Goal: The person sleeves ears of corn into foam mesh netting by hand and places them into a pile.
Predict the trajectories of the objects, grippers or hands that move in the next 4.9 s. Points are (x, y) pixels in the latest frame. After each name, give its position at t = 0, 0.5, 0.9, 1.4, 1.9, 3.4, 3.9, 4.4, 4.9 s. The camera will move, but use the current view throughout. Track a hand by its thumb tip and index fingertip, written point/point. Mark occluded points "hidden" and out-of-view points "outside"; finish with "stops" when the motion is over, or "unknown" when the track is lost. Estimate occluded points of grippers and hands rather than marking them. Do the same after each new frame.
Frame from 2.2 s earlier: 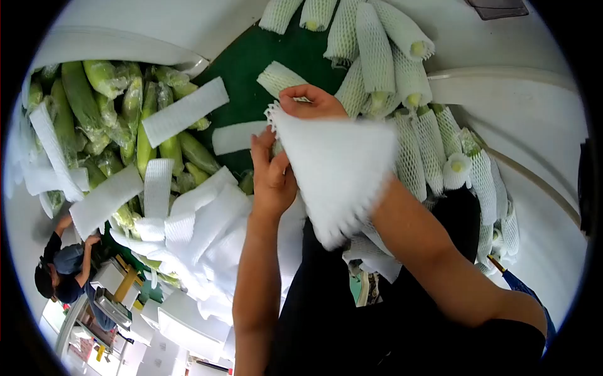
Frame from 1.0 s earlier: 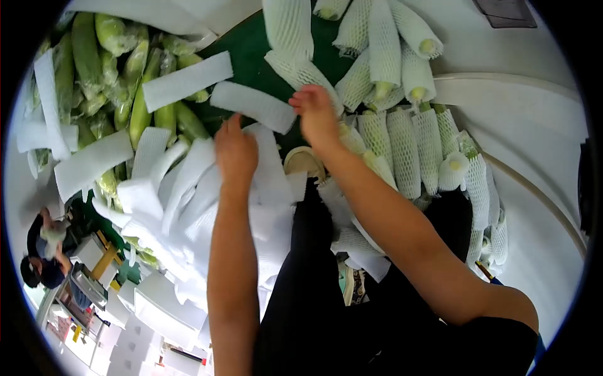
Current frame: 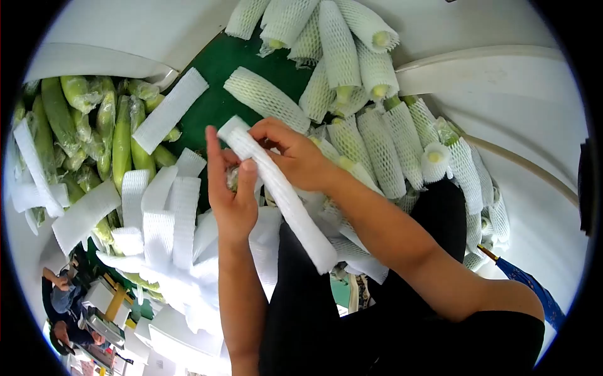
white foam net sleeve: (281, 193) (226, 265) (222, 142) (188, 111) hidden hidden hidden hidden hidden
ear of corn: (236, 179) (216, 147) (204, 127) (193, 107) hidden hidden hidden hidden hidden
bunch of white foam sleeves: hidden hidden hidden hidden hidden (335, 217) (289, 247) hidden hidden
flat white foam sleeve: hidden hidden hidden hidden hidden hidden hidden (263, 259) (272, 213)
left hand: (246, 162)/(232, 138) (224, 164)/(208, 154) (192, 188)/(200, 156) (221, 143)/(212, 132) (280, 291)/(272, 282) (327, 258)/(315, 221) (290, 264)/(276, 238) (208, 312)/(193, 306) (239, 294)/(224, 283)
right hand: (253, 158)/(249, 145) (209, 179)/(212, 151) (207, 135)/(211, 129) (272, 82)/(252, 97) (273, 245)/(242, 234) (327, 223)/(336, 202) (248, 247)/(269, 212) (340, 289)/(334, 267) (347, 274)/(341, 270)

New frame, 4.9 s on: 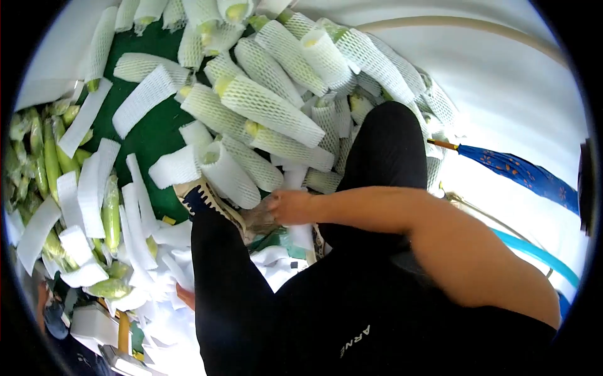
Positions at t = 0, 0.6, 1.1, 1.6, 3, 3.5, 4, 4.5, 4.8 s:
handful of white foam sleeves: (295, 179) (311, 165) (320, 183) (324, 169) (110, 314) hidden hidden hidden hidden
heap of white foam sleeves: (170, 310) (170, 310) (194, 341) (209, 318) (133, 332) stops
left hand: (189, 273)/(170, 265) (199, 271)/(177, 266) (212, 281)/(199, 270) (192, 312)/(184, 305) (217, 339)/(203, 344) (210, 307)/(208, 303) (186, 307)/(180, 294) (176, 312)/(171, 304) (166, 301)/(159, 294)
right hand: (288, 216)/(281, 214) (301, 183)/(294, 172) (301, 171)/(283, 164) (318, 179)/(311, 164) (138, 353)/(137, 339) (285, 260)/(282, 257) (281, 287)/(280, 282) (268, 256)/(271, 260) (284, 282)/(288, 289)

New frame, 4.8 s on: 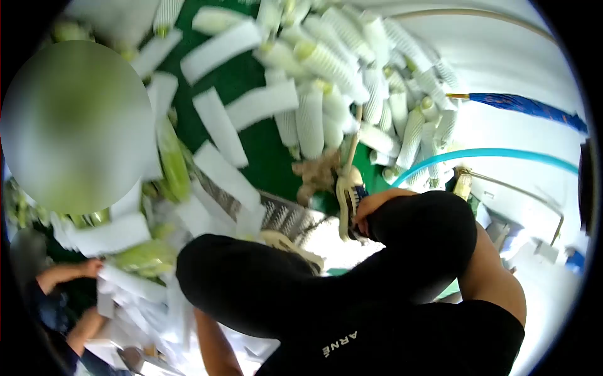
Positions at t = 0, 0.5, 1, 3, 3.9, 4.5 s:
white foam net sleeve: hidden hidden (215, 252) (224, 190) hidden hidden
ear of corn: hidden hidden (192, 256) (225, 195) hidden hidden
white foam net sleeve: hidden hidden hidden hidden (228, 210) (190, 88)
ear of corn: (172, 160) (172, 160) (172, 160) (172, 160) (172, 160) (162, 140)
left hand: (207, 281)/(198, 275) (210, 261)/(200, 259) (250, 284)/(247, 293) (229, 179)/(210, 177) (190, 204)/(184, 207) (165, 136)/(170, 134)
right hand: (357, 220)/(360, 229) (275, 245)/(275, 244) (238, 277)/(220, 276) (208, 152)/(207, 159) (196, 181)/(185, 190) (167, 124)/(164, 123)

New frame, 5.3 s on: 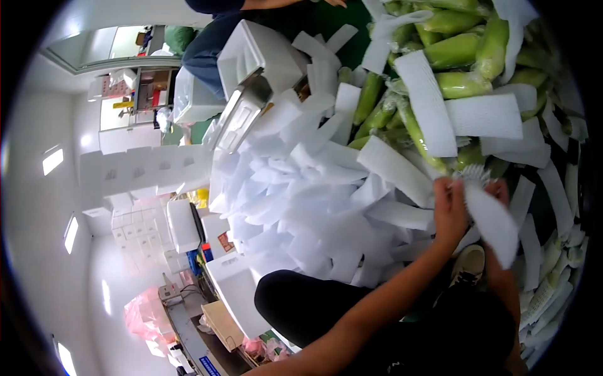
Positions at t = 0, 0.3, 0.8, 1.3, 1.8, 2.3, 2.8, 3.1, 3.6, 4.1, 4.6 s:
white foam net sleeve: (490, 218) (465, 220) hidden hidden hidden hidden hidden hidden hidden hidden hidden
ear of corn: (473, 175) (469, 223) hidden hidden hidden hidden hidden hidden hidden hidden hidden
white foam net sleeve: hidden hidden hidden (440, 229) (448, 248) (449, 233) (458, 195) (502, 191) (476, 221) (456, 215) hidden
ear of corn: hidden hidden (495, 175) (495, 175) (495, 175) (495, 175) (495, 175) (519, 167) (484, 210) (461, 221) hidden
left hand: (456, 179)/(457, 181) (441, 192)/(440, 192) (496, 215)/(495, 191) (464, 219)/(463, 201) (465, 201)/(461, 208) (470, 223)/(469, 216) (486, 177)/(482, 172) (519, 156)/(518, 150) (477, 190)/(482, 191) (470, 202)/(471, 195) (460, 206)/(474, 194)
right hand: (486, 185)/(485, 182) (471, 190)/(471, 187) (563, 232)/(565, 214) (479, 231)/(493, 205) (487, 214)/(484, 219) (469, 229)/(473, 228) (498, 182)/(491, 183) (533, 173)/(527, 162) (505, 200)/(496, 200) (493, 197)/(481, 195) (478, 214)/(484, 198)

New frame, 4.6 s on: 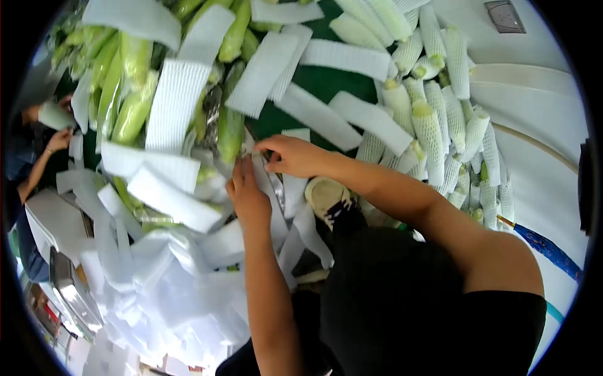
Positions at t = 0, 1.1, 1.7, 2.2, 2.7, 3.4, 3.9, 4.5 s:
white foam net sleeve: (267, 193) (275, 159) (301, 167) (320, 113) hidden hidden hidden hidden
ear of corn: (231, 118) (239, 121) (274, 177) (317, 115) hidden hidden hidden hidden
white foam net sleeve: hidden hidden hidden hidden (297, 165) (252, 253) (128, 232) (254, 219)
ear of corn: hidden hidden hidden hidden hidden (184, 223) (184, 223) (249, 216)
left hand: (252, 180)/(250, 158) (231, 130)/(227, 126) (241, 154)/(249, 150) (293, 136)/(304, 118) (288, 178)/(277, 163) (230, 215)/(210, 187) (141, 235)/(139, 222) (217, 231)/(216, 229)
right hand: (271, 167)/(263, 148) (256, 118)/(254, 122) (288, 145)/(275, 137) (287, 142)/(275, 136) (295, 83)/(305, 49) (233, 206)/(235, 192) (133, 218)/(132, 211) (231, 193)/(235, 192)

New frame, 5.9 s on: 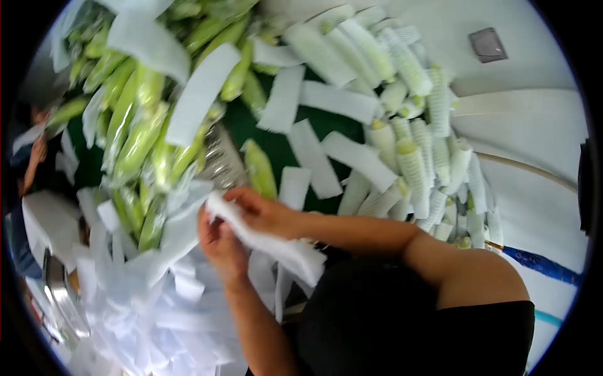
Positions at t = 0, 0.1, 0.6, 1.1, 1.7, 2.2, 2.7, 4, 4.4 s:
white foam net sleeve: (267, 241) (258, 258) (248, 150) (246, 240) (241, 242) (357, 133) hidden hidden hidden
ear of corn: (260, 171) (260, 171) (260, 171) (252, 210) (246, 250) (357, 133) hidden hidden hidden
white foam net sleeve: hidden hidden hidden hidden hidden (161, 241) (229, 292) (132, 255) (203, 261)
ear of corn: hidden hidden hidden hidden hidden hidden hidden (170, 249) (198, 253)
left hand: (221, 219)/(212, 204) (224, 220)/(219, 214) (223, 179)/(232, 170) (244, 206)/(235, 207) (213, 237)/(217, 232) (234, 204)/(221, 193) (196, 250)/(188, 230) (141, 271)/(141, 258) (190, 255)/(186, 246)
right hand: (237, 225)/(226, 200) (238, 236)/(228, 203) (252, 148)/(253, 152) (258, 179)/(261, 178) (238, 221)/(231, 212) (375, 148)/(338, 122) (196, 241)/(187, 228) (135, 244)/(136, 238) (183, 226)/(187, 222)

